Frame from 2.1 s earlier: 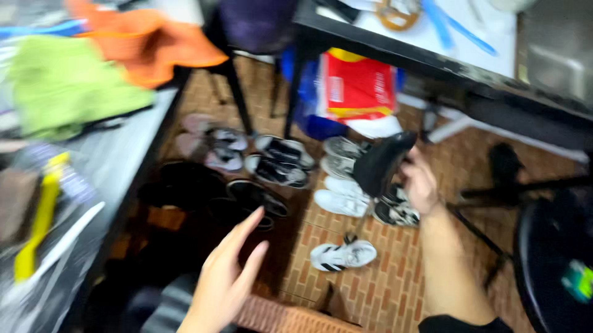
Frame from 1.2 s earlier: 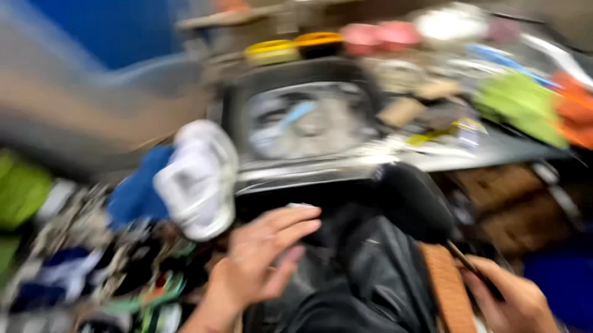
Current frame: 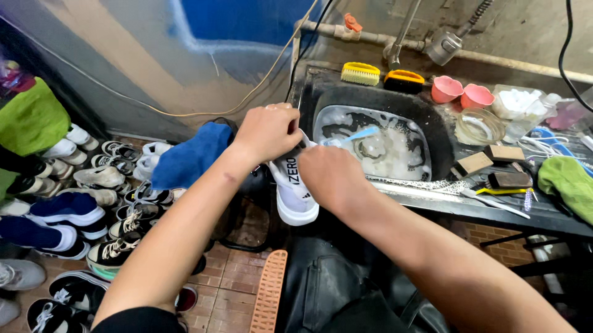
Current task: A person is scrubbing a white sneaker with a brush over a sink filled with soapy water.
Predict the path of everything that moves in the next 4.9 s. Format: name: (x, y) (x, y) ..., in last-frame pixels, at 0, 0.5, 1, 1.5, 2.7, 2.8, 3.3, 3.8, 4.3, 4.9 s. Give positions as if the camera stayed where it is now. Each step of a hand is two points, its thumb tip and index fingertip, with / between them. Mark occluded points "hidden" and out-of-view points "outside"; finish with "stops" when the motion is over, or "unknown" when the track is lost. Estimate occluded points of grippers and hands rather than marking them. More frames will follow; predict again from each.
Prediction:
black shoe tree with spring handle: (333, 178) (328, 174) (344, 215) (393, 222) (425, 220) (420, 221) (378, 204) (388, 187) hidden hidden
white sneaker with black stripes: (293, 180) (289, 161) (282, 188) (307, 195) (373, 212) (369, 213) (328, 198) (340, 177) (368, 188) (364, 200)
wooden brush with pale bristles: (473, 164) (473, 164) (473, 164) (473, 164) (473, 164) (473, 164) (473, 164) (472, 161) (418, 209) (428, 203)
left hand: (298, 132)/(288, 134) (258, 168)/(260, 155) (273, 208)/(284, 188) (296, 219)/(300, 194) (359, 207)/(345, 198) (350, 213)/(344, 200) (321, 208)/(319, 203) (326, 185)/(319, 180) (357, 196)/(344, 182) (351, 214)/(336, 194)
right hand: (313, 162)/(313, 168) (333, 186)/(327, 169) (351, 230)/(348, 211) (415, 219)/(402, 214) (434, 231)/(430, 221) (439, 232)/(433, 222) (489, 217)/(487, 208) (460, 166)/(482, 153) (423, 236)/(433, 195) (428, 220)/(452, 187)

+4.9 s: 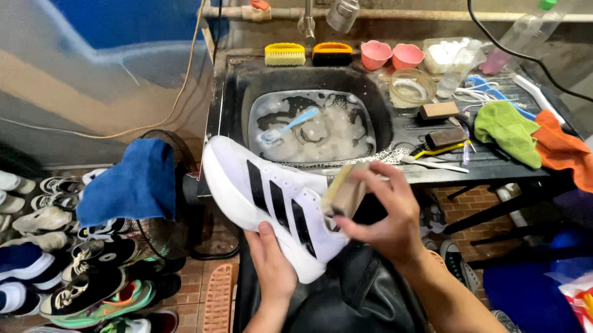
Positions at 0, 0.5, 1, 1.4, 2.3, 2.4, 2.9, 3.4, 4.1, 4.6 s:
black shoe tree with spring handle: hidden hidden (341, 198) (344, 202) (351, 211) (352, 212) (346, 205) hidden hidden (322, 196)
white sneaker with black stripes: (275, 205) (267, 205) (263, 206) (271, 208) (273, 217) (280, 219) (280, 214) (313, 202) (306, 210) (252, 216)
wooden brush with pale bristles: (343, 194) (334, 226) (320, 263) (333, 245) (346, 218) (376, 185) (389, 212) (330, 267) (356, 214) (385, 250)
left hand: (261, 225)/(251, 203) (265, 233)/(252, 212) (259, 237)/(261, 219) (266, 238)/(265, 220) (264, 246)/(260, 225) (265, 245)/(263, 223) (267, 234)/(259, 217) (303, 224)/(278, 193) (290, 223)/(270, 194) (238, 241)/(247, 215)
right hand: (340, 215)/(355, 176) (320, 267)/(347, 209) (310, 307)/(327, 249) (329, 305)/(344, 231) (340, 256)/(353, 201) (373, 206)/(391, 165) (378, 246)/(403, 195) (333, 307)/(316, 269) (349, 252)/(349, 207) (394, 280)/(396, 216)

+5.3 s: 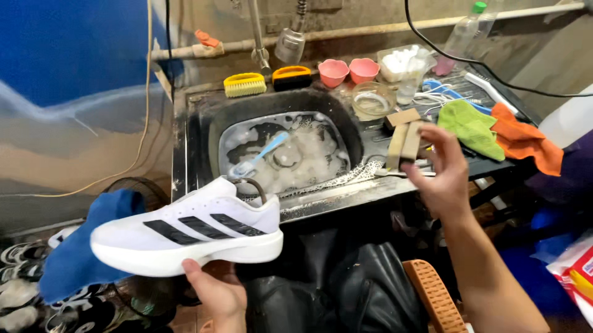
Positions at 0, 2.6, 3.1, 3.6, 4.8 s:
black shoe tree with spring handle: (253, 184) hidden hidden hidden (219, 184)
white sneaker with black stripes: (190, 231) hidden hidden (185, 255) (230, 226)
wooden brush with pale bristles: (405, 146) (373, 70) (368, 98) (368, 86) (316, 180)
right hand: (404, 165)/(423, 133) (361, 81)/(374, 60) (356, 100)/(374, 89) (357, 89)/(376, 76) (317, 193)/(319, 167)

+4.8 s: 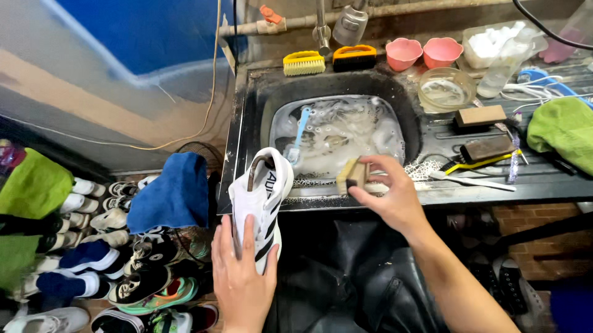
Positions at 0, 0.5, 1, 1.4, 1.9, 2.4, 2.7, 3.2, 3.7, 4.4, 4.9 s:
black shoe tree with spring handle: (255, 166) (268, 152) (267, 158) (291, 173) (293, 176) (292, 183) (295, 184) (293, 183) (290, 180) stops
white sneaker with black stripes: (259, 208) (269, 186) (276, 201) (281, 206) (273, 210) (269, 219) (268, 222) (265, 224) stops
wooden brush with pale bristles: (353, 176) (344, 194) (326, 217) (297, 231) (294, 242) (318, 228) (338, 184) (338, 162) (323, 158) (322, 151) (337, 137)
left hand: (274, 244)/(249, 219) (286, 211)/(267, 185) (272, 204)/(272, 202) (281, 221)/(289, 210) (284, 222)/(292, 216) (286, 234)/(295, 226) (291, 236)/(304, 218) (291, 235)/(300, 221) stops
right hand: (353, 190)/(359, 163) (340, 211)/(349, 179) (320, 245)/(331, 203) (290, 251)/(303, 220) (286, 268)/(292, 238) (315, 252)/(321, 218) (334, 207)/(344, 173) (332, 185)/(333, 152) (319, 183)/(308, 146) (317, 180)/(308, 141) (326, 162)/(324, 124)

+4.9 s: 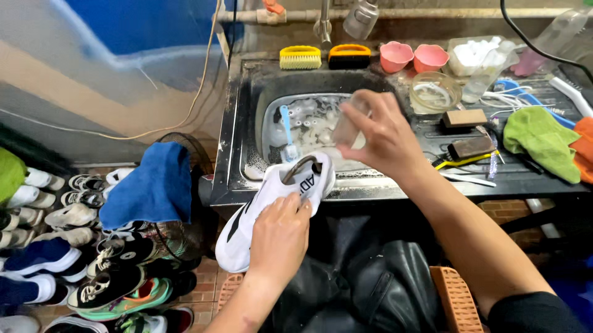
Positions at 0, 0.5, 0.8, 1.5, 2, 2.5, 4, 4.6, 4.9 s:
black shoe tree with spring handle: (298, 166) (300, 166) (300, 166) (279, 150) (282, 188) (274, 192) (296, 195) (316, 192) (395, 189)
white sneaker with black stripes: (271, 207) (271, 210) (272, 208) (301, 182) (323, 218) (317, 214) (326, 233) (338, 237) (351, 223)
wooden brush with pale bristles: (352, 122) (334, 146) (343, 133) (316, 206) (318, 256) (328, 263) (351, 155) (374, 148) (422, 185)
left hand: (302, 216)/(306, 206) (302, 218)/(307, 207) (304, 216)/(306, 209) (297, 197)/(294, 205) (298, 227)/(317, 206) (301, 232)/(314, 214) (303, 250)/(318, 223) (311, 250)/(332, 224) (352, 217)/(349, 217)
right hand: (338, 147)/(342, 108) (327, 172)/(321, 134) (332, 153)/(334, 116) (309, 237)/(324, 196) (320, 289)/(312, 250) (330, 294)/(321, 258) (350, 170)/(336, 141) (370, 162)/(365, 137) (422, 195)/(421, 167)

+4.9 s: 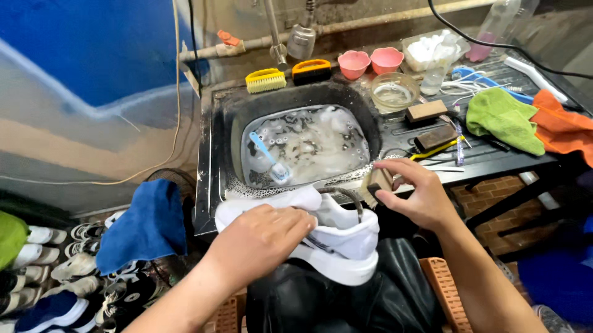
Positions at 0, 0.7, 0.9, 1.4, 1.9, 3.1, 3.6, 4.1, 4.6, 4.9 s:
black shoe tree with spring handle: (341, 193) (322, 192) (319, 193) (292, 216) (262, 255) (261, 284) (268, 273) (221, 277) (238, 276) (255, 281)
white sneaker with black stripes: (306, 231) (298, 215) (300, 214) (305, 223) (257, 234) (249, 259) (264, 238) (251, 241) (257, 238) (261, 235)
wooden brush with pale bristles: (378, 183) (372, 228) (369, 233) (374, 276) (317, 239) (284, 246) (314, 251) outside (275, 294) (272, 226)
left hand: (306, 226)/(304, 226) (343, 238)/(313, 213) (346, 200)/(323, 220) (316, 221)/(310, 247) (277, 258)/(286, 249) (282, 296)/(285, 294) (277, 289)/(278, 285) (224, 289)/(233, 271) (240, 287)/(249, 273) (263, 279)/(261, 279)
right hand: (380, 192)/(374, 167) (365, 257)/(382, 216) (361, 263)/(380, 222) (372, 311)/(377, 264) (316, 270)/(309, 224) (289, 268)/(278, 230) (322, 285)/(319, 236) outside/(255, 330) outside/(262, 280) (274, 255)/(265, 214)

